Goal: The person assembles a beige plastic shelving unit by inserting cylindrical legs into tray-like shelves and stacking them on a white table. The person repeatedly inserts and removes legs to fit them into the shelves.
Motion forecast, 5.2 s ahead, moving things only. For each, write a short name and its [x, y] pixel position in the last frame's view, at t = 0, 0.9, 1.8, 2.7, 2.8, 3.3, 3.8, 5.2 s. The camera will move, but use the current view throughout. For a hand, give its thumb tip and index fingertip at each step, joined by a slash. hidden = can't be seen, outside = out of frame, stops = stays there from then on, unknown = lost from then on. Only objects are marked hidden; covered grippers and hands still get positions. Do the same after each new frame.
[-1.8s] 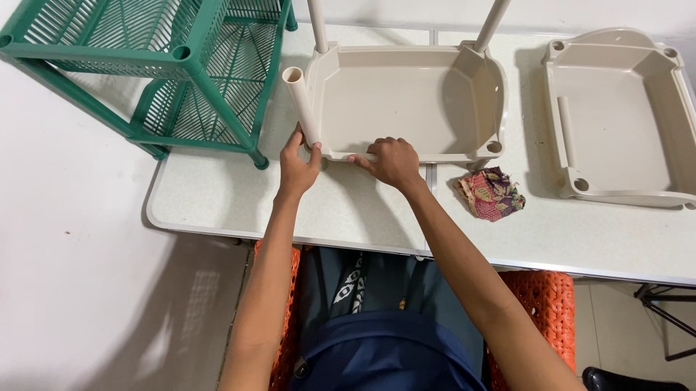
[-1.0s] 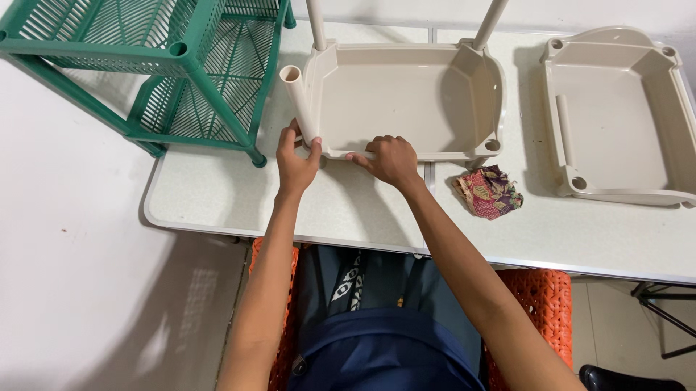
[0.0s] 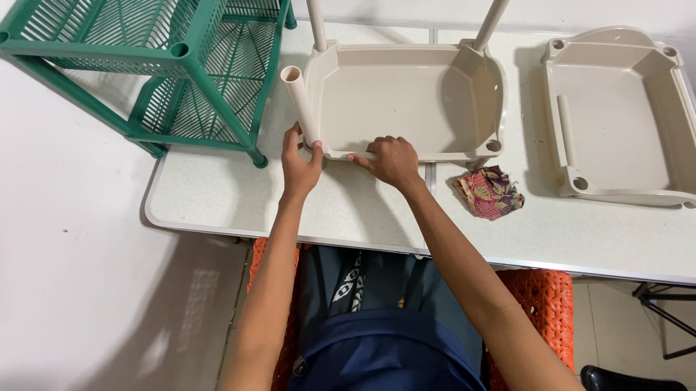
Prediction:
beige cylindrical leg: [302, 106] [302, 109] [307, 105] [302, 109] [297, 110] [300, 109] [300, 109] [328, 90]
left hand: [319, 143]/[303, 120] [316, 145]/[305, 122] [319, 143]/[310, 124] [318, 141]/[306, 123] [317, 143]/[303, 124] [321, 141]/[304, 126] [321, 142]/[305, 123] [353, 132]/[339, 119]
right hand: [347, 161]/[373, 160] [347, 160]/[372, 158] [346, 162]/[372, 159] [346, 162]/[373, 160] [346, 163]/[373, 161] [346, 162]/[373, 160] [347, 163]/[372, 159] [358, 155]/[368, 142]

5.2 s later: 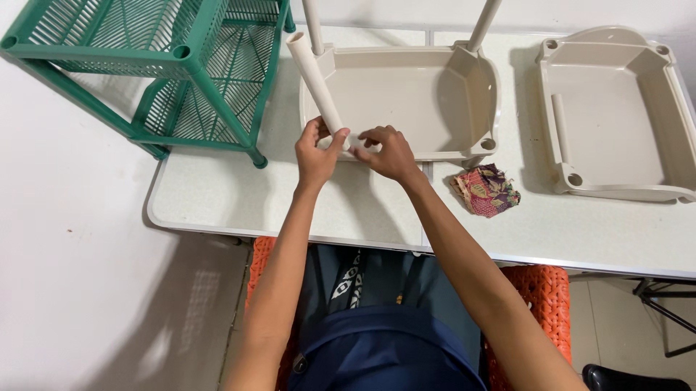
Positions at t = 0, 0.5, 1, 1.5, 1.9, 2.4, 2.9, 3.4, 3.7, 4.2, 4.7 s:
beige plastic shelf tray: [398, 104] [398, 104] [398, 104] [398, 104] [398, 104] [398, 104] [384, 106] [401, 80] [384, 82] [379, 89] [404, 78]
beige cylindrical leg: [320, 89] [446, 62] [576, 84] [567, 119] [559, 129] stops
beige cylindrical leg: [484, 22] [484, 22] [484, 22] [484, 22] [484, 22] [484, 22] [484, 22] [484, 22] [484, 22] [479, 102] [465, 118]
left hand: [346, 130]/[332, 118] [461, 116]/[448, 105] [564, 148]/[565, 132] [555, 169]/[556, 152] [553, 169]/[556, 146] [497, 148]/[509, 136] [402, 158]/[402, 162] [403, 139]/[406, 135] [382, 140]/[384, 153] [338, 136]/[343, 153] [355, 132]/[356, 127]
right hand: [352, 153]/[362, 140] [449, 129]/[454, 117] [570, 141]/[581, 133] [567, 158]/[578, 158] [561, 164]/[572, 162] [532, 131]/[541, 131] [471, 132]/[475, 134] [432, 136]/[440, 142] [424, 129]/[417, 145] [441, 148]/[447, 120] [422, 152]/[443, 142]

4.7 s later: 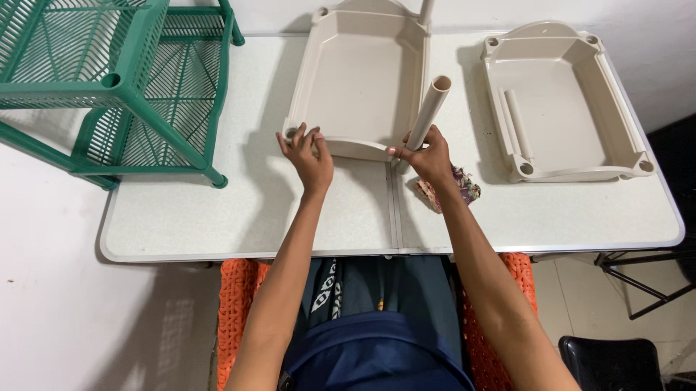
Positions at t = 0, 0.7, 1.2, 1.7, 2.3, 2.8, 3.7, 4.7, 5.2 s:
beige plastic shelf tray: [362, 81] [357, 88] [347, 89] [350, 96] [342, 98] [370, 98] [378, 94] stops
beige cylindrical leg: [426, 116] [394, 127] [366, 134] [318, 140] [289, 138] [286, 114] stops
left hand: [321, 138]/[321, 133] [379, 173]/[359, 127] [369, 172]/[357, 163] [332, 176]/[322, 167] [309, 159]/[300, 153] [305, 141]/[290, 124] [295, 90]/[300, 111] [301, 134]/[288, 112] [300, 137]/[291, 120]
right hand: [387, 153]/[407, 141] [383, 162]/[383, 153] [386, 158]/[374, 142] [362, 163]/[358, 149] [355, 159]/[358, 144] [355, 161]/[360, 147] [310, 159]/[335, 156] [309, 163]/[337, 160] [309, 162]/[339, 161]

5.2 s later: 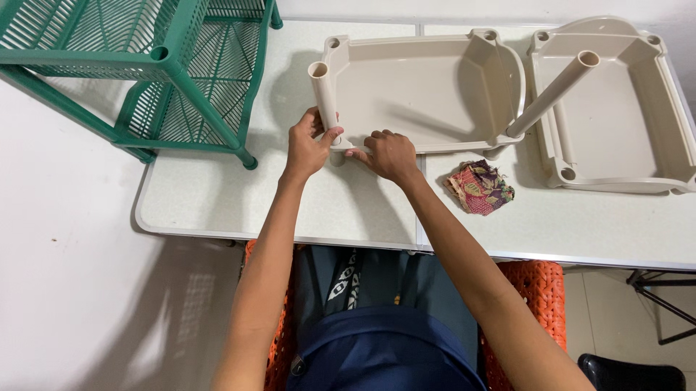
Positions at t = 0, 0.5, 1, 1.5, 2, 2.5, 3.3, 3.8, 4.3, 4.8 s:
beige cylindrical leg: [326, 103] [323, 101] [329, 104] [328, 104] [330, 102] [328, 103] [330, 103] [326, 104] [320, 112] [302, 88]
left hand: [342, 130]/[334, 112] [341, 133]/[327, 115] [339, 139]/[326, 109] [340, 139]/[332, 113] [343, 135]/[332, 112] [347, 137]/[328, 117] [343, 137]/[331, 121] [345, 135]/[326, 121] stops

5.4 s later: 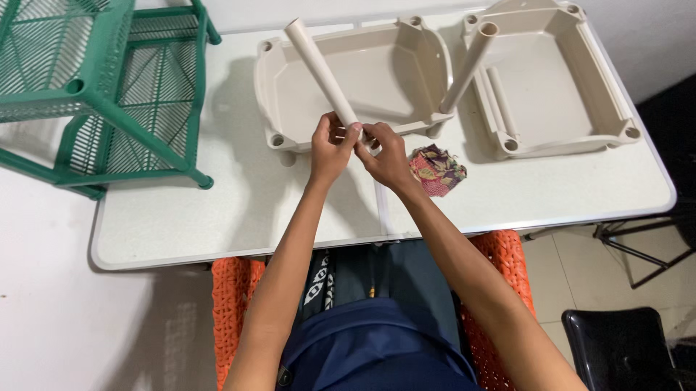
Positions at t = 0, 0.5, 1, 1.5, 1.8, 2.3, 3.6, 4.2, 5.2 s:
beige cylindrical leg: [325, 78] [479, 59] [533, 44] [528, 85] [515, 97] [527, 85] [524, 101] stops
beige cylindrical leg: [468, 70] [468, 70] [468, 70] [468, 70] [468, 70] [468, 70] [447, 75] stops
left hand: [357, 125]/[348, 115] [474, 122]/[470, 97] [508, 119]/[514, 99] [501, 131]/[505, 117] [496, 133]/[499, 121] [483, 135]/[490, 117] [374, 131]/[365, 118] stops
right hand: [355, 142]/[359, 126] [472, 129]/[484, 110] [521, 116]/[529, 106] [525, 136]/[531, 134] [512, 142]/[522, 139] [506, 112]/[510, 104] [424, 64]/[428, 82] [426, 61]/[428, 84] [426, 48]/[432, 75]

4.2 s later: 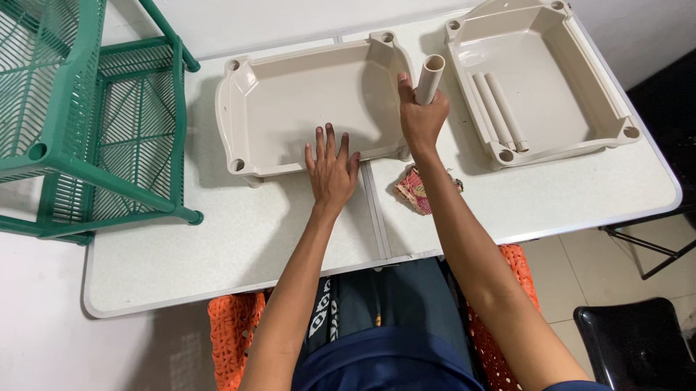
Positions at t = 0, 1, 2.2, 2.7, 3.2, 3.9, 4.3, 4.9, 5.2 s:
right hand: [400, 81]/[405, 105] [399, 69]/[407, 96] [395, 101]/[405, 109] [391, 106]/[401, 110] [401, 127]/[414, 119] [403, 129]/[406, 111] [399, 126]/[411, 114] [400, 127]/[409, 112] [398, 127]/[417, 114]

